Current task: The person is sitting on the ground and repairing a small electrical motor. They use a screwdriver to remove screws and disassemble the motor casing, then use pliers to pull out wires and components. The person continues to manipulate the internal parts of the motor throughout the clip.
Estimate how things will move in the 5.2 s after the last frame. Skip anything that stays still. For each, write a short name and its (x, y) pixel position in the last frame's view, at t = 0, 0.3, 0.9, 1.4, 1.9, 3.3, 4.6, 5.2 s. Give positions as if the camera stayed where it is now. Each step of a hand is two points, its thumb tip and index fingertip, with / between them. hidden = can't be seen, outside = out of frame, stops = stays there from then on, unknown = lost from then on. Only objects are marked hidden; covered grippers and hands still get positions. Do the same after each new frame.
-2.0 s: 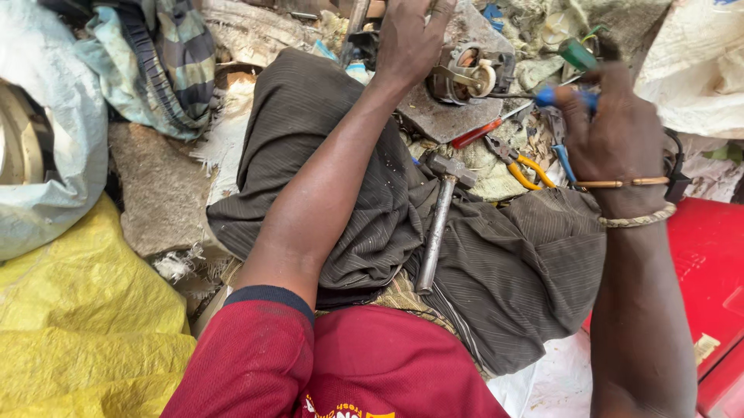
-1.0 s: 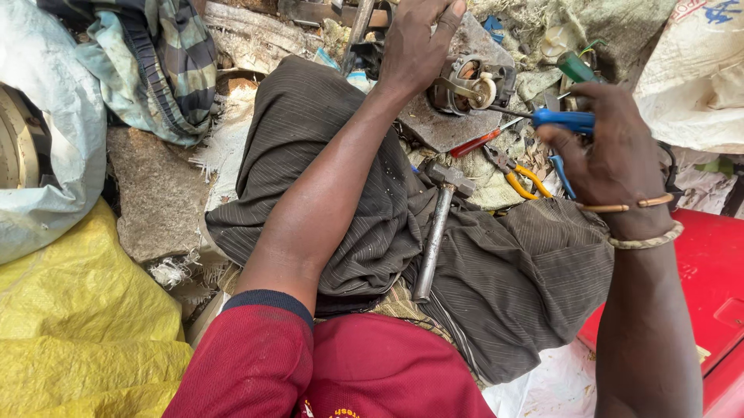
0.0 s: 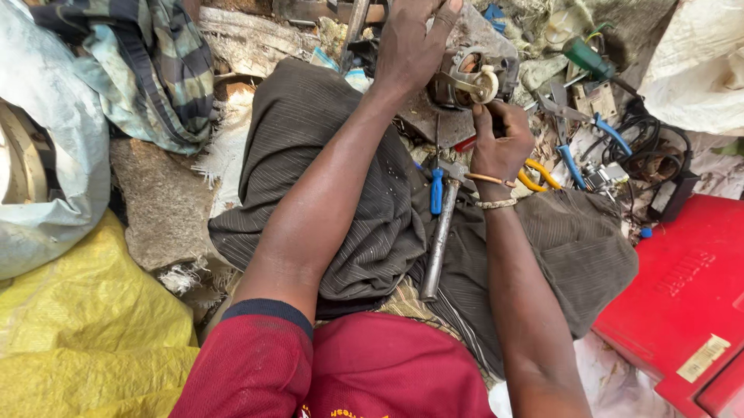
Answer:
blue-handled screwdriver: (437, 176) (437, 176) (437, 176) (437, 176) hidden (568, 88) (549, 56) (553, 65)
small electric motor: (467, 75) (468, 75) (471, 76) (472, 77) (479, 72) (474, 97) (478, 104) (475, 92)
left hand: (455, 8)/outside (461, 6)/(459, 5) (465, 5)/(465, 4) (468, 5)/(467, 2) outside (477, 89)/(505, 79) (472, 85)/(500, 82) (469, 53)/(490, 45)
right hand: (478, 108)/(487, 104) (482, 102)/(489, 108) (483, 104)/(492, 109) (493, 109)/(496, 111) (379, 98)/(371, 89) (599, 110)/(606, 101) (578, 75)/(582, 63) (576, 83)/(586, 73)

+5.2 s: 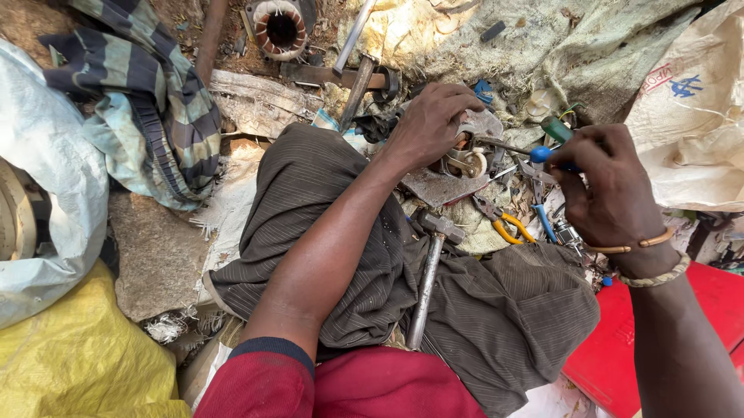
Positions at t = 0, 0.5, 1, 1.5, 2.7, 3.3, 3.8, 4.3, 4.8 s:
blue-handled screwdriver: (538, 154) (540, 151) (543, 155) (543, 157) (531, 255) (527, 234) (527, 250) (528, 266) (504, 265)
small electric motor: (464, 151) (461, 148) (463, 147) (465, 148) (459, 138) (454, 128) (454, 128) (448, 128) (446, 130)
metal linkage with white plastic wheel: (475, 164) (475, 164) (475, 164) (475, 164) (475, 164) (475, 164) (475, 164) (461, 178) (448, 191)
left hand: (459, 115)/(479, 110) (460, 117)/(478, 115) (457, 130)/(475, 126) (457, 132)/(478, 130) (477, 113)/(474, 102) outside (334, 114)/(335, 97) (463, 150)/(483, 110) (463, 154)/(481, 142)
right hand: (556, 166)/(565, 158) (545, 166)/(557, 152) (544, 169)/(564, 150) (537, 171)/(569, 143) (530, 265)/(538, 266) (527, 242)/(531, 243) (533, 255)/(549, 255) (545, 274)/(552, 274) (514, 271)/(522, 270)

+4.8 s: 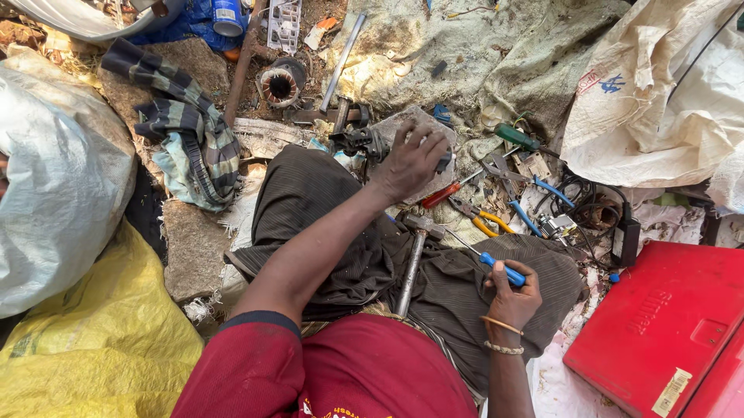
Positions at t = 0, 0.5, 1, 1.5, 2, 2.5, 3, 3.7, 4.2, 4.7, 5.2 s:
blue-handled screwdriver: (487, 259) (481, 259) (464, 198) (456, 190) (450, 189) (447, 188) (451, 188) (449, 186) (450, 182) (452, 186) (449, 198)
small electric motor: (418, 149) (415, 154) (413, 157) (418, 161) (421, 162) (423, 162) (425, 163) (428, 161) stops
left hand: (436, 167)/(447, 154) (403, 185)/(403, 186) (371, 127)/(370, 128) (376, 129)/(369, 134) (377, 134)/(373, 137) (379, 134)/(376, 136) (381, 134)/(377, 136) (384, 133)/(380, 136) (387, 134)/(383, 136) (387, 132)/(381, 134) (394, 148)/(379, 147)
right hand: (498, 264)/(508, 264) (492, 261)/(500, 261) (472, 203)/(484, 202) (460, 193)/(469, 190) (453, 193)/(461, 189) (452, 195)/(458, 189) (456, 195)/(461, 191) (454, 194)/(458, 189) (456, 190)/(459, 185) (456, 195)/(457, 183) (447, 199)/(452, 203)

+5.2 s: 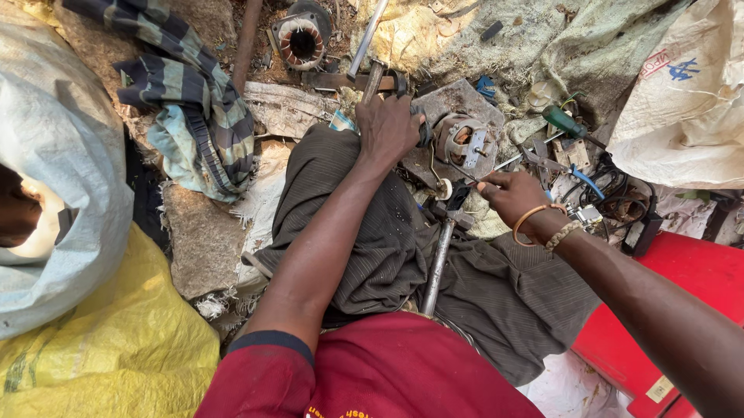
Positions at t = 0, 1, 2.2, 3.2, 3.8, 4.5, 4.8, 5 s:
blue-handled screwdriver: (479, 182) (480, 186) (496, 194) (492, 182) stops
left hand: (423, 119)/(405, 116) (412, 118)/(396, 115) (428, 146)/(450, 145) (420, 156)/(455, 159) (430, 154)/(450, 155) (431, 132)/(445, 128) (431, 132)/(445, 123) (432, 129)/(445, 121)
right hand: (479, 185)/(480, 186) (484, 195)/(488, 177) (501, 209)/(511, 199) (501, 189)/(511, 186) (497, 195)/(506, 189) (491, 188)/(507, 188) (489, 191)/(501, 191) (494, 188)/(508, 186)

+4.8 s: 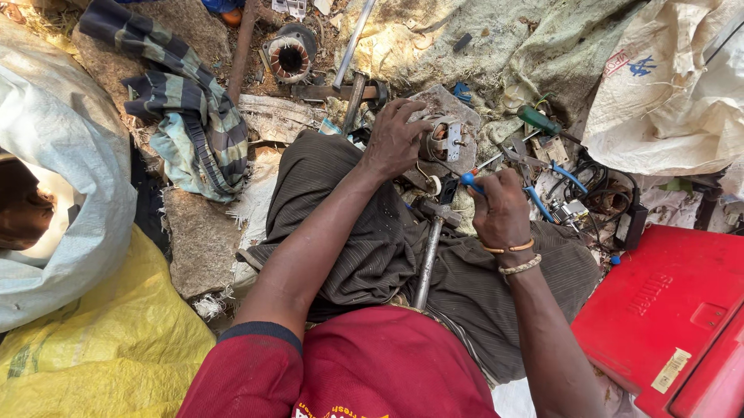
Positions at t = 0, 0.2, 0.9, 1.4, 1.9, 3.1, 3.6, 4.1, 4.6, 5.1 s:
blue-handled screwdriver: (467, 179) (473, 181) (472, 173) (473, 172) (470, 171) (474, 170) (471, 171) (488, 209) (503, 211) (499, 210)
small electric motor: (442, 139) (442, 140) (440, 138) (439, 137) (441, 136) (439, 136) (438, 134) (433, 136) (426, 136) (423, 134)
left hand: (415, 138)/(427, 130) (416, 135)/(428, 128) (413, 129)/(422, 124) (413, 126)/(421, 123) (410, 126)/(421, 122) (423, 145)/(429, 140) (425, 156)/(430, 149) (426, 159)/(423, 153) (420, 161)/(416, 153) (417, 160)/(414, 152)
right hand: (472, 187)/(483, 186) (476, 184)/(490, 182) (476, 180)/(488, 177) (471, 179)/(488, 171) (476, 176)/(486, 171) (475, 176)/(490, 169) (478, 179)/(485, 168) (489, 221)/(495, 214) (498, 220)/(508, 214) (497, 218)/(505, 214)

